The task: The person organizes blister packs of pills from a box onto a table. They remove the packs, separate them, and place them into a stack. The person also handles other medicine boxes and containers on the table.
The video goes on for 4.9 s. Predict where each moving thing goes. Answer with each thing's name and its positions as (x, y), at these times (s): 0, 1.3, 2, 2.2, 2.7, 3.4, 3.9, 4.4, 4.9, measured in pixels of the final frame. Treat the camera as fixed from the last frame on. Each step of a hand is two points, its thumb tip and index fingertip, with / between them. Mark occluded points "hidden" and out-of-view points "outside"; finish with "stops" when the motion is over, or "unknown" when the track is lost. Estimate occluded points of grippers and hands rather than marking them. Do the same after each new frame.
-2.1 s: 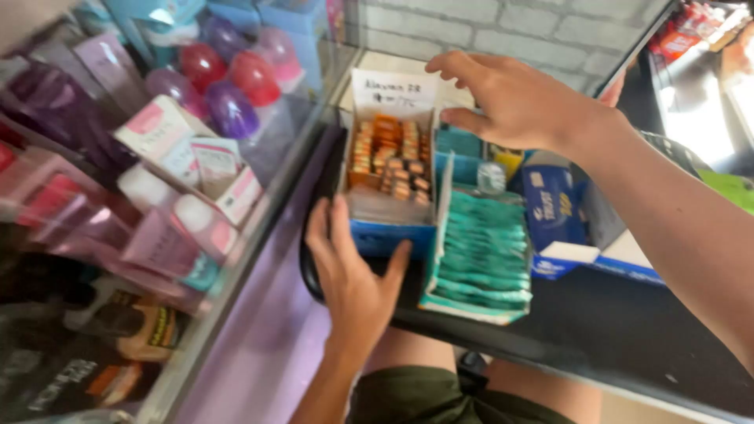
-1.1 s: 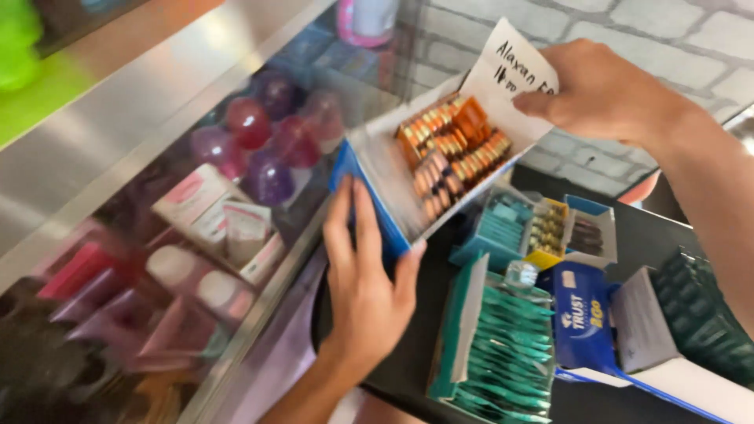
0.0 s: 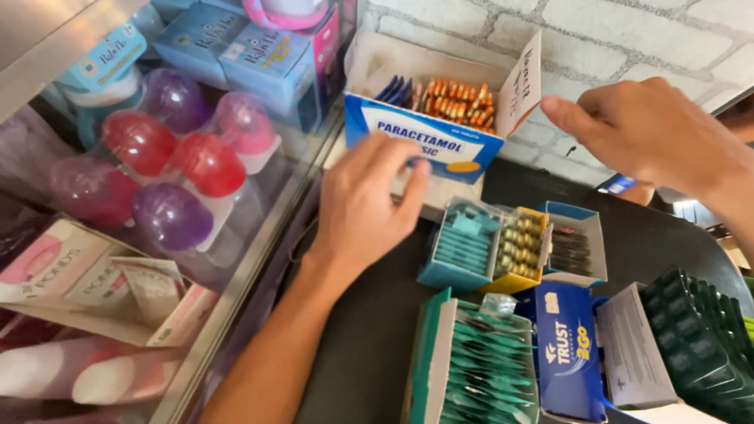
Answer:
small light blue box of teal packets: (462, 245) (400, 255) (365, 152) (354, 146) (355, 144) (332, 141) stops
small yellow box of pills: (518, 250) (518, 250) (518, 250) (518, 250) (518, 250) (489, 278) (441, 182) (424, 158) (414, 162)
left hand: (422, 164)/(404, 140) (390, 296)/(403, 208) (335, 195)/(317, 117) (330, 195)/(315, 128) (369, 200)/(337, 140) (487, 293)/(484, 226) (433, 220)/(404, 159) (410, 207)/(411, 179) (565, 297)/(578, 279)
right hand: (549, 108)/(584, 144) (440, 288)/(455, 262) (376, 201)/(395, 162) (358, 196)/(365, 150) (403, 191)/(409, 126) (481, 257)/(468, 248) (459, 232)/(472, 175) (445, 198)/(456, 138) (596, 238)/(590, 213)

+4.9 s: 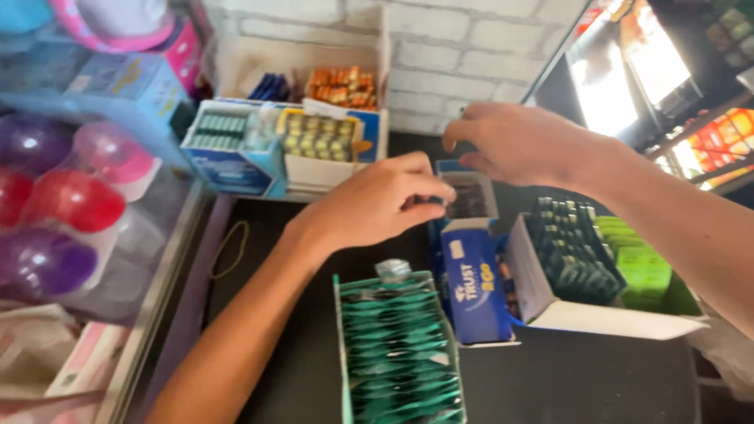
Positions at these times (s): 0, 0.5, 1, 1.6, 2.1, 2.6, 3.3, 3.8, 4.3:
small blue box with pink label: (468, 197) (457, 174) (420, 127) stops
dark blue Trust 2Go box: (475, 283) (475, 283) (475, 283) (467, 285) (476, 188) (478, 142) stops
teal box of green sachets: (398, 351) (398, 351) (398, 351) (398, 351) (398, 351) (398, 351) (369, 364) (321, 292) (243, 235)
left hand: (440, 213)/(450, 196) (462, 212)/(442, 178) (421, 142)/(418, 133) (466, 210)/(444, 218) (482, 179)/(477, 144) (421, 325)/(415, 250) (273, 422)/(285, 380) (293, 388)/(293, 347) (290, 327)/(247, 286)
right hand: (461, 160)/(452, 142) (501, 183)/(496, 164) (451, 127)/(455, 119) (472, 237)/(479, 225) (505, 138)/(515, 147) (463, 111)/(463, 102) (384, 287)/(411, 266) (327, 232)/(343, 232) (280, 187)/(303, 182)

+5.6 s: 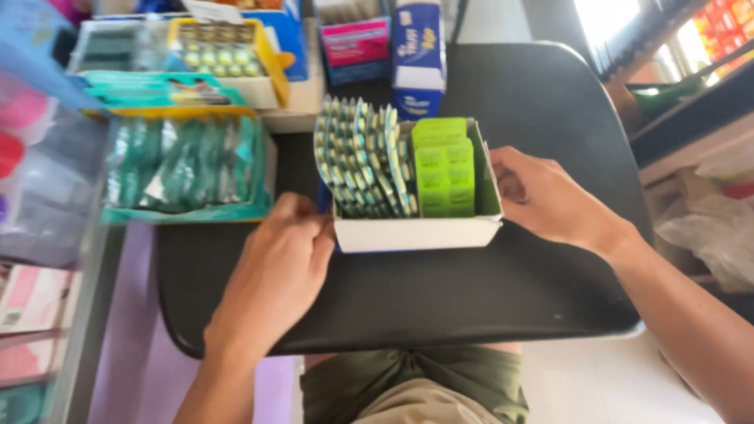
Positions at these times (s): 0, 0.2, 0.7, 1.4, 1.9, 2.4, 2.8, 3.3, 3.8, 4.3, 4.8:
white cardboard box of blister packs: (415, 186) (398, 182) (333, 136) (324, 136) (551, 209) (517, 215) (504, 221) (506, 218) (511, 222) (500, 262) (498, 273)
blue plastic tub of tablets: (389, 212) (369, 212) (325, 177) (331, 165) (336, 156) stops
left hand: (334, 229)/(329, 236) (288, 239)/(289, 216) (262, 203)/(242, 198) (234, 204)/(204, 185) (475, 207)/(473, 188) (474, 221)/(493, 192) (519, 275)/(500, 216) (472, 248)/(496, 232) (508, 294)/(509, 224) (501, 286)/(494, 235) (479, 262)/(483, 183)
right hand: (487, 199)/(480, 163) (460, 182)/(458, 152) (403, 133)/(404, 123) (414, 198)/(401, 179) (582, 296)/(650, 241) (526, 301)/(608, 239) (575, 229)/(574, 215) (567, 263)/(571, 255) (572, 233)/(584, 192) (563, 265)/(561, 223) (544, 251)/(551, 180)

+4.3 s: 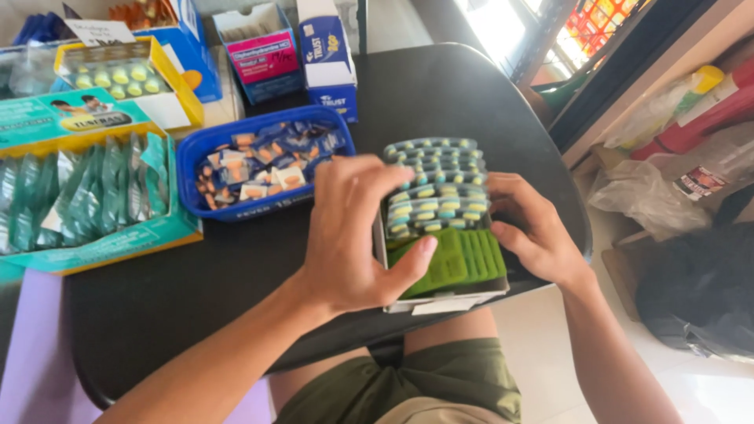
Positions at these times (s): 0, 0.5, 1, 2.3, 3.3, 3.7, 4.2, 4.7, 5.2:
white cardboard box of blister packs: (441, 233) (440, 243) (439, 251) (432, 241) stops
blister pack of yellow and teal pills: hidden hidden (411, 162) (448, 50) (432, 85) stops
blister pack of yellow and teal pills: hidden hidden hidden hidden (418, 158) (416, 149) (401, 124) (467, 42) (446, 104)
left hand: (429, 238)/(410, 188) (411, 226)/(396, 149) (412, 234)/(388, 134) (425, 12)/(425, 12) (378, 151)/(379, 157) (377, 143)/(379, 150) (355, 123)/(360, 150) (435, 35)/(420, 0) (395, 127)/(401, 114)
right hand: (495, 223)/(485, 186) (471, 208)/(465, 146) (458, 160)/(445, 151) (479, 77)/(503, 32) (453, 136)/(437, 145) (452, 136)/(439, 142) (450, 139)/(448, 150) (497, 67)/(486, 79) (482, 104)/(483, 107)

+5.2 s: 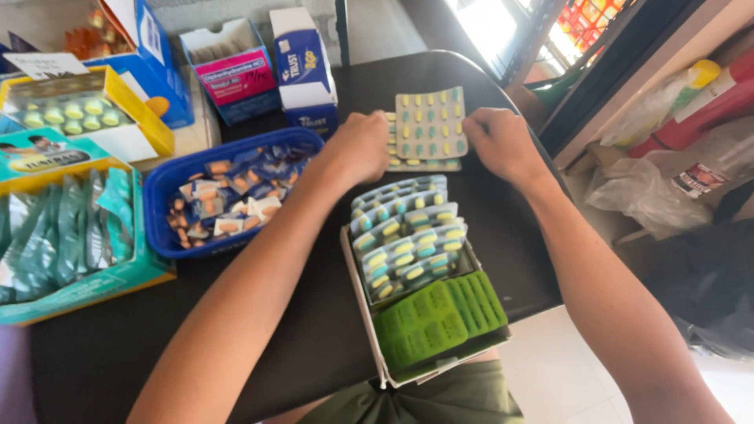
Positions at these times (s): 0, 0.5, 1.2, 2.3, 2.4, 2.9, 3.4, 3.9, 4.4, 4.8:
blister pack of yellow and teal pills: (430, 124) (421, 131) (454, 137) (429, 144) stops
blister pack of yellow and teal pills: hidden hidden hidden (381, 203) (378, 191) (432, 111) (445, 128) (427, 128) (424, 136) (415, 132)
left hand: (377, 153)/(383, 137) (386, 160)/(385, 136) (410, 180)/(386, 109) (356, 190)/(345, 207) (350, 177)/(341, 204) (389, 149)/(369, 88) (399, 150)/(396, 115) (404, 166)/(392, 112) (407, 180)/(390, 113) (422, 160)/(382, 119)
right hand: (467, 123)/(468, 126) (455, 129)/(466, 130) (474, 107)/(462, 103) (427, 188)/(417, 186) (426, 186)/(413, 180) (475, 96)/(464, 83) (465, 98)/(467, 86) (426, 103)/(418, 94) (428, 125)/(431, 109) (432, 130)/(458, 114)

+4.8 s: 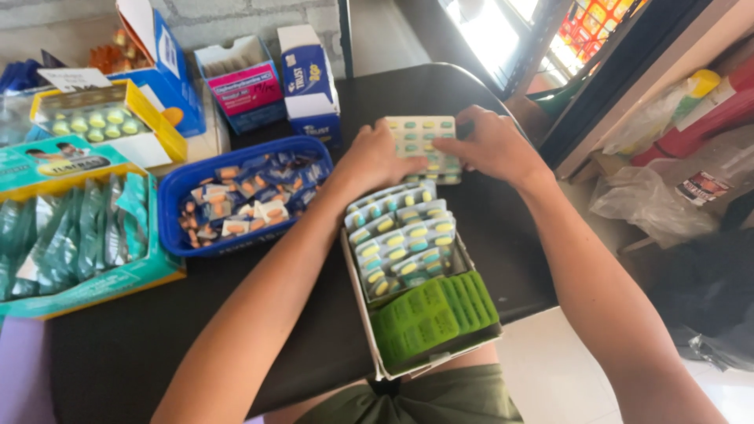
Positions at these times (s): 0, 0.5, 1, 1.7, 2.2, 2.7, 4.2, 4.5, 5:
blister pack of yellow and teal pills: (426, 172) (426, 160) (408, 129) stops
blister pack of yellow and teal pills: (429, 163) (423, 147) (408, 127) stops
blister pack of yellow and teal pills: (422, 144) (420, 133) (408, 124) stops
blister pack of yellow and teal pills: hidden hidden hidden (383, 199) (383, 199) (391, 209) (416, 119) (407, 120) (407, 120)
left hand: (429, 171)/(389, 132) (410, 160)/(386, 127) (396, 137)/(377, 106) (406, 124)/(363, 108) (381, 84)/(357, 60) (349, 224)/(348, 225) (399, 141)/(377, 106) (389, 203)/(367, 190) (378, 211)/(371, 212)
right hand: (438, 142)/(463, 126) (432, 159)/(454, 118) (426, 137)/(432, 92) (430, 123)/(435, 99) (430, 107)/(445, 95) (413, 199)/(409, 195) (440, 108)/(455, 89) (438, 145)/(432, 140) (415, 198)/(418, 193)

